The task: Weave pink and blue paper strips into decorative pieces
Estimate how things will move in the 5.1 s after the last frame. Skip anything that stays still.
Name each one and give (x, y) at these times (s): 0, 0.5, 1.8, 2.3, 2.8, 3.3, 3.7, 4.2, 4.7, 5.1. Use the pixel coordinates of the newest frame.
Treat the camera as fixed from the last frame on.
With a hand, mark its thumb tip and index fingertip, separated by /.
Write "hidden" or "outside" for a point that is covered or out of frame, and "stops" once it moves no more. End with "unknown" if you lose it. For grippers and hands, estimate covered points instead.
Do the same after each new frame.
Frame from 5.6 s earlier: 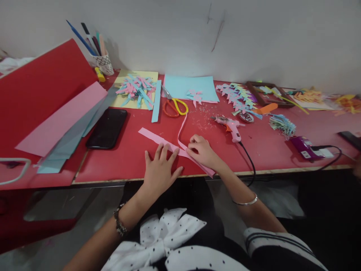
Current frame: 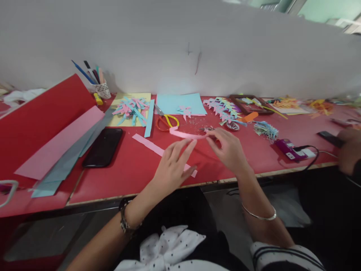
narrow pink paper strip: (185, 135) (160, 136) (107, 149) stops
wider pink paper strip: (162, 153) (162, 153) (156, 150) (167, 165) (170, 164) (173, 166) (173, 168) (170, 169) stops
left hand: (194, 165)/(194, 142) (168, 151)/(171, 143) (132, 152)/(137, 141) (159, 167)/(160, 167) (161, 163)/(162, 166) (157, 171)/(160, 170) (155, 173)/(155, 174) (152, 170)/(147, 176) (151, 169)/(146, 175) (145, 169)/(146, 174)
right hand: (208, 139)/(204, 142) (192, 124)/(188, 128) (169, 165)/(165, 155) (182, 166)/(173, 162) (180, 159)/(175, 157) (172, 168)/(171, 171) (163, 171)/(167, 173) (164, 168)/(169, 172) stops

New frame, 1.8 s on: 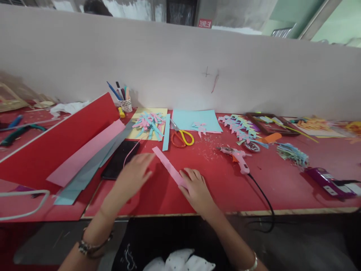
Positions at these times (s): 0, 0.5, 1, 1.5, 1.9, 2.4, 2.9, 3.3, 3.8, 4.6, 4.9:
wider pink paper strip: (170, 167) (180, 184) (184, 184) (186, 187) (186, 190) (184, 190) (183, 190) (183, 191) (186, 189) (193, 189) (194, 188)
left hand: (147, 168)/(153, 156) (172, 187)/(173, 186) (175, 183)/(176, 186) (170, 191)/(173, 189) (168, 193)/(168, 194) (166, 190)/(159, 194) (165, 188)/(158, 194) (159, 188)/(159, 193) (164, 198)/(172, 192) (182, 217)/(181, 192) (181, 214)/(180, 191)
right hand: (182, 185)/(178, 174) (196, 188)/(187, 182) (195, 180)/(190, 177) (186, 189)/(184, 192) (177, 192)/(179, 194) (177, 188)/(182, 192) (178, 188)/(181, 192) (178, 187)/(182, 191) (176, 188)/(181, 191) (193, 185)/(197, 190) (198, 184)/(202, 188)

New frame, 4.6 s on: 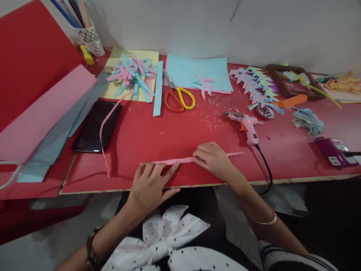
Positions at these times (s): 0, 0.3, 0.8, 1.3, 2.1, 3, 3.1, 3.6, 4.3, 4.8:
wider pink paper strip: (190, 160) (191, 159) (188, 160) (191, 159) (188, 157) (184, 152) (183, 154) (181, 156) (179, 166) (157, 168)
left hand: (177, 187)/(177, 163) (176, 184)/(176, 163) (175, 184)/(175, 163) (174, 184)/(175, 163) (173, 161)/(174, 158) (182, 157)/(176, 162) (180, 158)/(174, 166) (165, 163)/(157, 172) (162, 170)/(155, 178) (173, 162)/(171, 163)
right hand: (191, 157)/(195, 161) (196, 156)/(201, 159) (216, 153)/(221, 158) (234, 151)/(238, 158) (191, 157)/(191, 156) (185, 152)/(186, 154) (186, 154)/(186, 157) (211, 154)/(212, 158) (185, 168)/(189, 168) (183, 161)/(182, 169)

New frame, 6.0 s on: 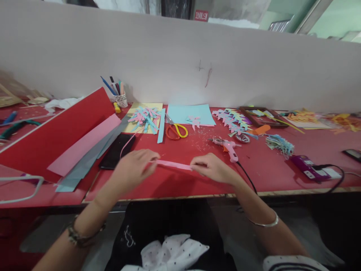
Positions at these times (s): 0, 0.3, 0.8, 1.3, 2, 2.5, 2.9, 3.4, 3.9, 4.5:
wider pink paper strip: (173, 165) (174, 167) (170, 168) (165, 169) (161, 170) (164, 163) (175, 167) (183, 172) (163, 165) (169, 175)
left hand: (154, 161)/(154, 162) (179, 165)/(173, 170) (169, 164)/(165, 172) (165, 165)/(161, 171) (170, 167)/(167, 175) (142, 159)/(138, 169) (175, 161)/(174, 157) (186, 172)/(175, 182) (159, 165)/(145, 179) (167, 172)/(162, 181)
right hand: (192, 166)/(195, 174) (185, 167)/(185, 172) (196, 168)/(196, 172) (208, 160)/(205, 161) (178, 171)/(184, 177) (203, 163)/(209, 170) (198, 167)/(197, 172) (193, 167)/(193, 175) (225, 154)/(223, 161) (179, 172)/(182, 175)

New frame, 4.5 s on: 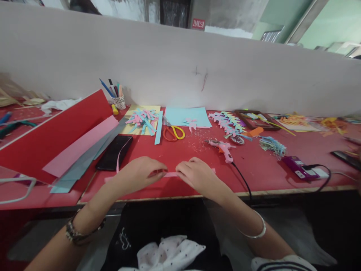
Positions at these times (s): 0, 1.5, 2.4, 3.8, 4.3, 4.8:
wider pink paper strip: (165, 175) (175, 163) (176, 181) (176, 186) (175, 187) (174, 184)
left hand: (164, 172)/(159, 180) (172, 143)/(173, 150) (178, 137)/(177, 141) (177, 139)/(174, 149) (175, 139)/(173, 149) (178, 139)/(176, 150)
right hand: (176, 172)/(179, 175) (179, 154)/(182, 152) (175, 142)/(178, 142) (176, 141)/(178, 146) (174, 141)/(176, 146) (177, 138)/(179, 145)

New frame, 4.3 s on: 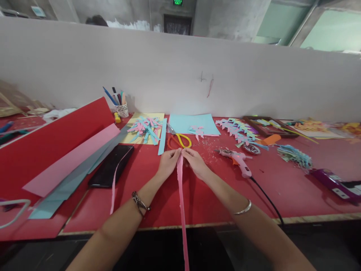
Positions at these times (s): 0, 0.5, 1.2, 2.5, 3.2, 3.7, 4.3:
wider pink paper strip: (182, 211) (181, 206) (183, 199) (180, 181) (179, 176) (182, 172) (180, 168)

